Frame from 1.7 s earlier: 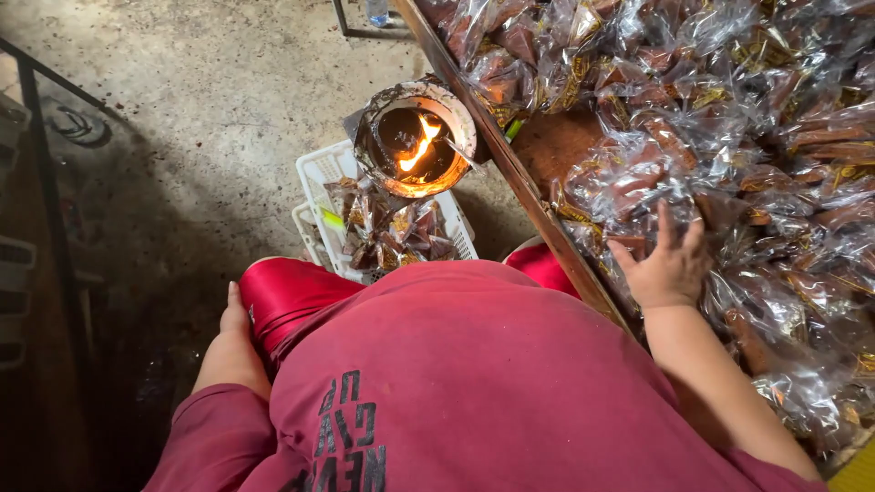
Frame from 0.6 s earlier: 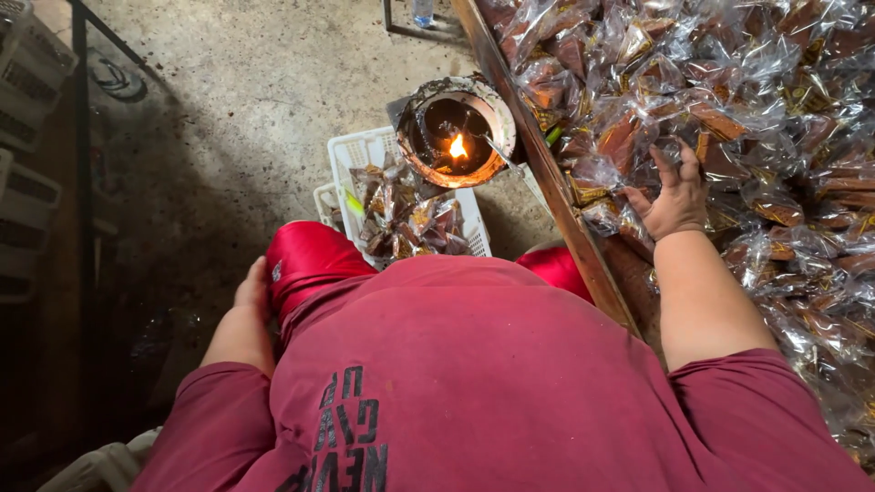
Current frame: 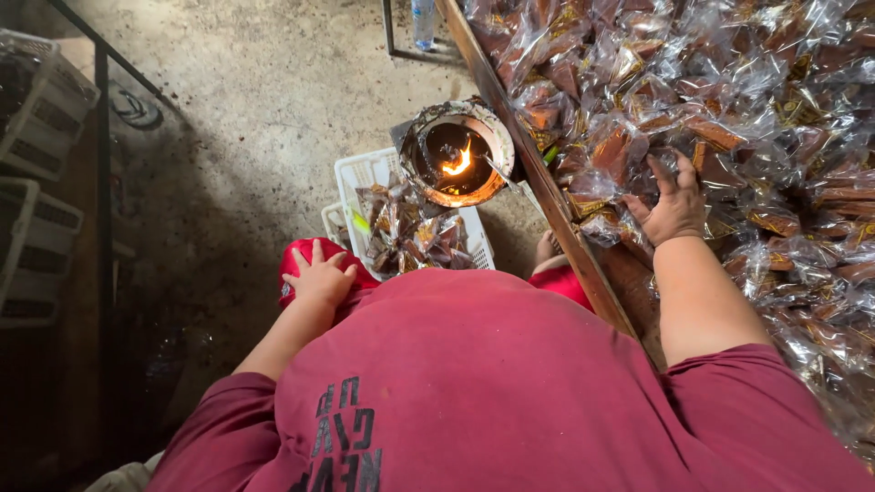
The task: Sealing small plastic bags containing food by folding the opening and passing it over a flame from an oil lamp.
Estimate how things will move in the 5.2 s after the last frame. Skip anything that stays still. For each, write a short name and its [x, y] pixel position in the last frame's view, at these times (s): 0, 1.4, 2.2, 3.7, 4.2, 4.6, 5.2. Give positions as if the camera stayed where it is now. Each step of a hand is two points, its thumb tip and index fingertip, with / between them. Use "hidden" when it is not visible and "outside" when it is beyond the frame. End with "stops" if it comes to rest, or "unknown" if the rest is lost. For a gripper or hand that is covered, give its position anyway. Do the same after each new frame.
small plastic bag of brown food: hidden [452, 236] [442, 235] [450, 236] [448, 248] [478, 211] [440, 226]
left hand: [355, 264]/[345, 254] [452, 242]/[444, 209] [452, 245]/[444, 221] [459, 263]/[448, 242] [439, 226]/[449, 213] [420, 217]/[423, 201] [433, 231]/[426, 202]
right hand: [625, 200]/[651, 158] [503, 213]/[497, 209] [475, 231]/[478, 227] [486, 197]/[486, 196] [440, 243]/[442, 249] [473, 188]/[479, 191] [450, 236]/[464, 244]

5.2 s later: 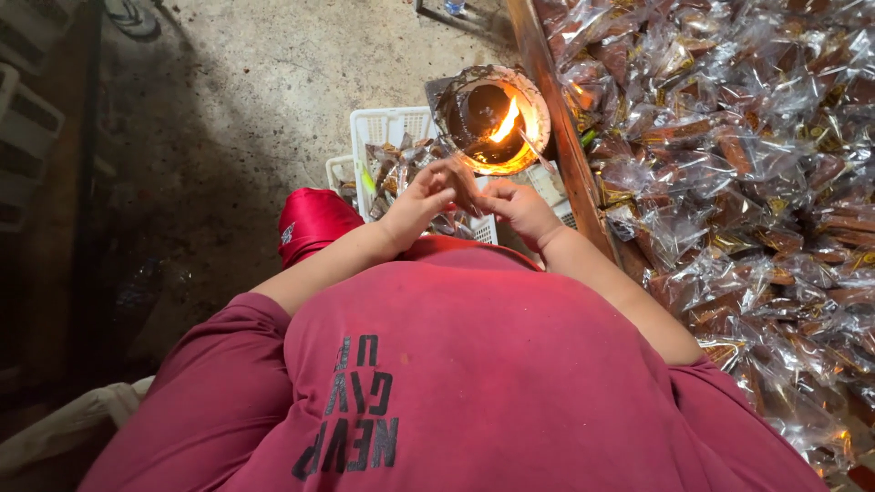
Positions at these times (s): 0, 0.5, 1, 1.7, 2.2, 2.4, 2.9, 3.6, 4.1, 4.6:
small plastic bag of brown food: hidden [612, 157] [504, 189] [466, 199] [465, 205] [466, 210] [506, 174] [470, 201] hidden hidden
small plastic bag of brown food: hidden hidden hidden hidden hidden hidden hidden hidden [614, 154] [626, 136]
left hand: [456, 192]/[453, 160] [435, 189]/[417, 171] [481, 228]/[464, 163] [459, 193]/[454, 186] [475, 228]/[474, 204] [486, 204]/[488, 177] [442, 173]/[445, 153] [462, 199]/[471, 177] [442, 186]/[436, 176] [449, 187]/[446, 173]
right hand: [473, 199]/[484, 210] [604, 175]/[622, 150] [534, 172]/[532, 182] [497, 194]/[502, 195] [473, 188]/[467, 182] [462, 211]/[460, 207] [501, 155]/[508, 170] [475, 187]/[479, 206] [600, 176]/[613, 156] [646, 123]/[627, 142]

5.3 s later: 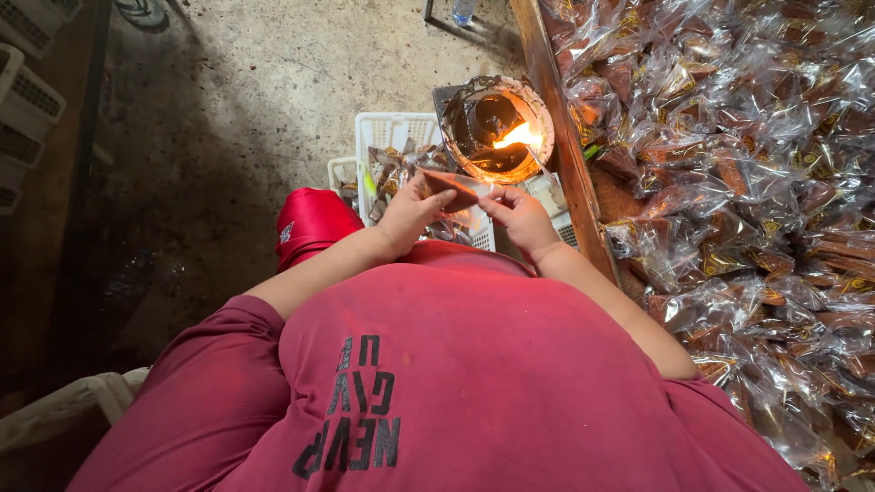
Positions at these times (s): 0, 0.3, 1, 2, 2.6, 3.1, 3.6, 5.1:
small plastic bag of brown food: [453, 190] [452, 193] [454, 201] [466, 208] [467, 219] [504, 186] [466, 221] hidden
left hand: [455, 194]/[451, 176] [456, 195]/[449, 186] [459, 197]/[466, 183] [476, 238]/[470, 189] [460, 190]/[471, 184] [455, 188]/[460, 181] [469, 212]/[468, 198] [477, 215]/[475, 190]
right hand: [481, 203]/[485, 199] [478, 203]/[483, 199] [477, 204]/[485, 207] [495, 192]/[498, 195] [465, 212]/[465, 217] [503, 170]/[506, 178] [477, 215]/[475, 222] [494, 205]/[517, 165]

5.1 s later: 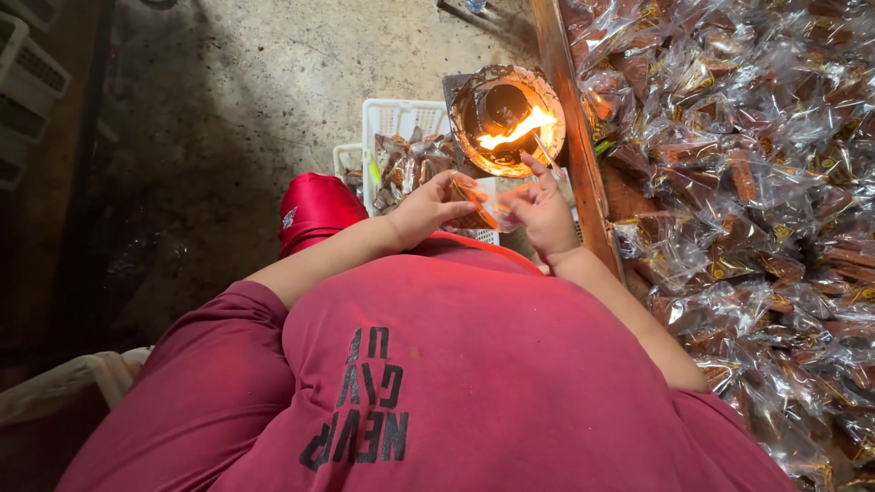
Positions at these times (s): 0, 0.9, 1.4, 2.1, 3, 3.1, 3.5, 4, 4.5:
small plastic bag of brown food: [476, 206] [477, 205] [480, 213] [515, 176] [437, 169] [436, 165] hidden hidden hidden
metal spoon: [544, 150] [544, 150] [544, 150] [544, 150] [544, 150] [546, 144] [540, 129] [564, 96] [573, 100]
left hand: [482, 207]/[481, 182] [484, 239]/[486, 187] [489, 204]/[497, 182] [461, 179]/[467, 161] [436, 180]/[418, 166] [424, 174]/[410, 155] [358, 221]/[322, 192] [354, 210]/[318, 176] [354, 209]/[319, 177]
right hand: [500, 197]/[525, 157] [505, 185]/[502, 187] [475, 206]/[475, 202] [510, 155]/[517, 162] [541, 176]/[573, 145] [544, 171]/[572, 142] [543, 154]/[549, 149] [591, 95]/[583, 92] [599, 98]/[591, 95]

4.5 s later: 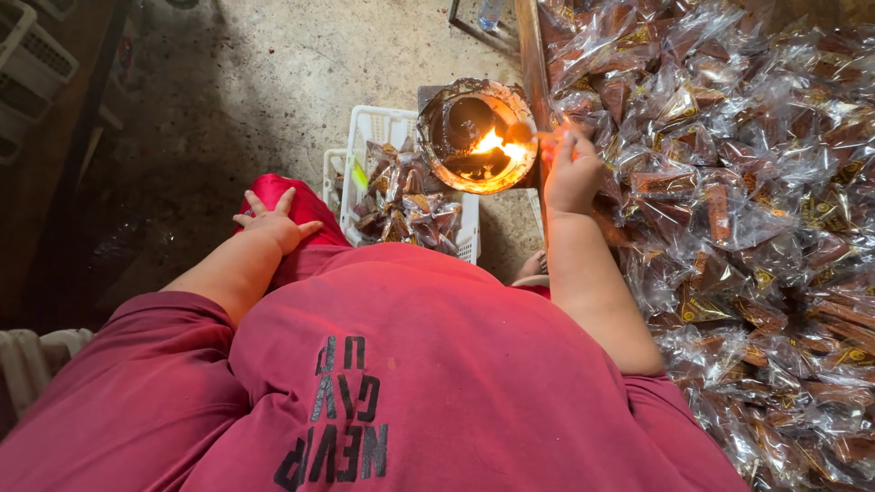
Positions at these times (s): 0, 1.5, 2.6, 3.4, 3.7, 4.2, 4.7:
metal spoon: [539, 135] [509, 172] [508, 175] [509, 142] [517, 143] [512, 177] [517, 159]
right hand: [569, 135]/[562, 131] [518, 194]/[509, 199] [518, 195]/[506, 201] [521, 184]/[510, 188] [528, 187]/[516, 190] stops

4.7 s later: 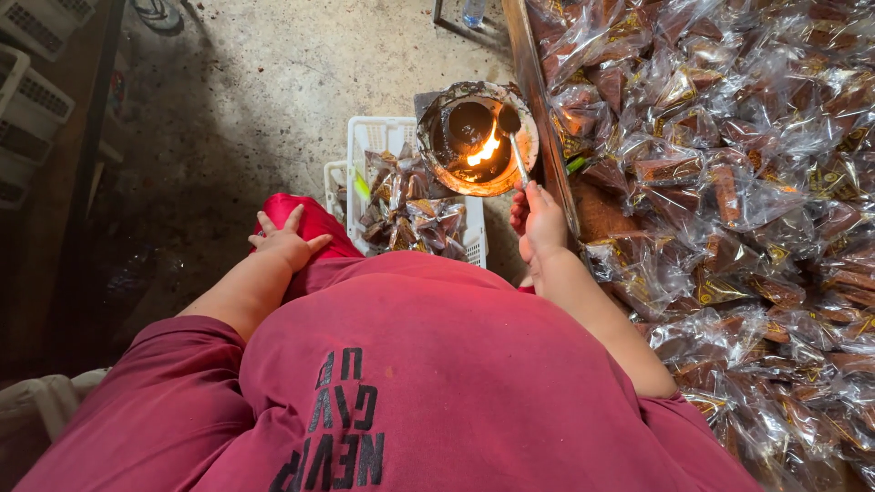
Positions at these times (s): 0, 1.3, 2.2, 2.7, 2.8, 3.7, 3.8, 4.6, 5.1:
small plastic bag of brown food: hidden hidden hidden hidden hidden [756, 193] [752, 181] [478, 233] [484, 232]
right hand: [532, 183]/[518, 186] [538, 185]/[518, 190] [536, 182]/[524, 182] [511, 200]/[506, 201] [538, 187]/[540, 177] [758, 205]/[779, 211] [750, 193]/[776, 193] [512, 205]/[510, 192] [521, 211]/[515, 215]

